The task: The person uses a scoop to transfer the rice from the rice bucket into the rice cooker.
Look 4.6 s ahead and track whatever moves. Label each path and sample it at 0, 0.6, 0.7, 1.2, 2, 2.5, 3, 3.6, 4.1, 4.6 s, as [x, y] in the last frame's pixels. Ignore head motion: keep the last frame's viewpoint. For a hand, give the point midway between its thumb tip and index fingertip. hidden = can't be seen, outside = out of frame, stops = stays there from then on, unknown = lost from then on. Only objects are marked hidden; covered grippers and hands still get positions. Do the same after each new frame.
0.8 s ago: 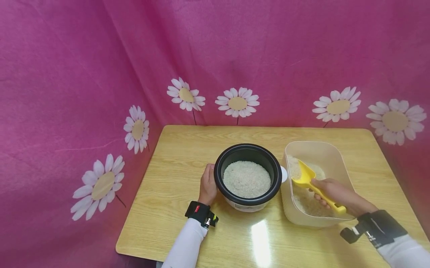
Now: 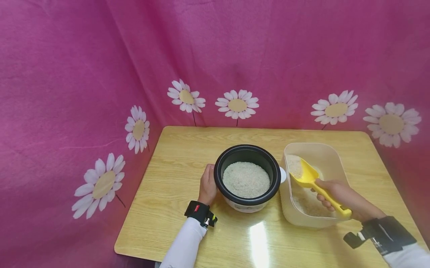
yellow plastic scoop: [310, 179] [315, 178] [316, 178] [324, 178] [327, 173] [311, 173] [294, 172] [282, 170] [280, 170] [281, 166]
right hand: [311, 183] [316, 182] [317, 183] [324, 184] [330, 179] [311, 185] [295, 184] [285, 182] [281, 180] [284, 177]

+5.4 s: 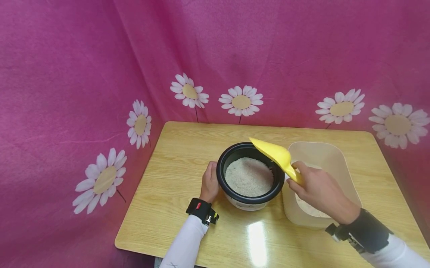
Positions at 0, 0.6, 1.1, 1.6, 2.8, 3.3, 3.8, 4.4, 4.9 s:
yellow plastic scoop: [284, 161] [320, 160] [333, 172] [336, 181] [323, 201] [318, 205] [316, 206] [314, 202] [310, 196]
right hand: [291, 173] [318, 170] [334, 184] [338, 192] [330, 205] [323, 209] [323, 208] [324, 204] [316, 200]

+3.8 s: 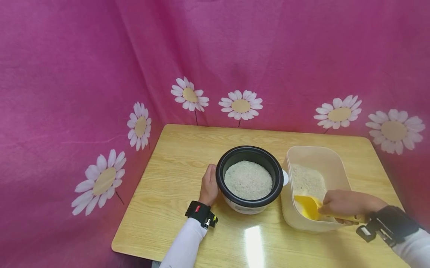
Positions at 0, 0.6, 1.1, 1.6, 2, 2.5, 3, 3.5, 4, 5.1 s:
yellow plastic scoop: [315, 209] [313, 206] [308, 199] [306, 195] [306, 194] [305, 192] [305, 190] [306, 187] [306, 186] [317, 181]
right hand: [321, 212] [323, 208] [315, 203] [309, 200] [309, 200] [308, 200] [308, 199] [307, 195] [306, 192] [319, 188]

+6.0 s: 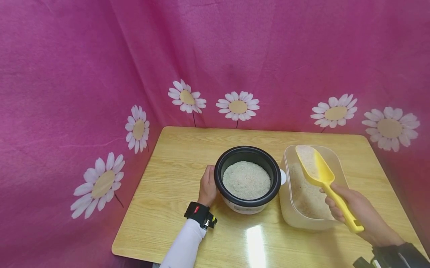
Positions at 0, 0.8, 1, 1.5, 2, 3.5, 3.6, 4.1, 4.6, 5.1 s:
yellow plastic scoop: [323, 180] [303, 182] [294, 184] [279, 185] [273, 183] [266, 180] [266, 179] [268, 176] [269, 174] [282, 171]
right hand: [324, 186] [305, 189] [297, 190] [280, 195] [275, 194] [272, 192] [272, 192] [276, 189] [278, 185] [286, 184]

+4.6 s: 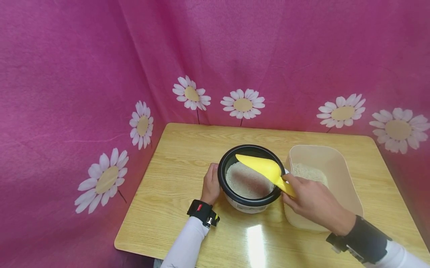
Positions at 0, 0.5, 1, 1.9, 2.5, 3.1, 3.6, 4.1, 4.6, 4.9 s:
yellow plastic scoop: [274, 174] [288, 171] [322, 166] [333, 182] [331, 183] [330, 181] [324, 183] [322, 186] [317, 187] [312, 188]
right hand: [283, 185] [291, 184] [319, 178] [335, 192] [334, 196] [333, 197] [325, 197] [323, 199] [318, 197] [315, 198]

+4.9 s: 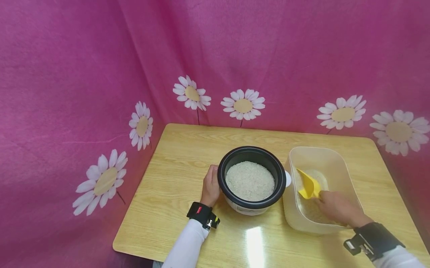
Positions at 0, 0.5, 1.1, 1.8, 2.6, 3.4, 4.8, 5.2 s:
yellow plastic scoop: [312, 190] [310, 190] [310, 190] [309, 189] [311, 186] [322, 183] [331, 183] [316, 184]
right hand: [315, 200] [312, 200] [311, 200] [310, 198] [312, 191] [323, 189] [331, 191] [315, 191]

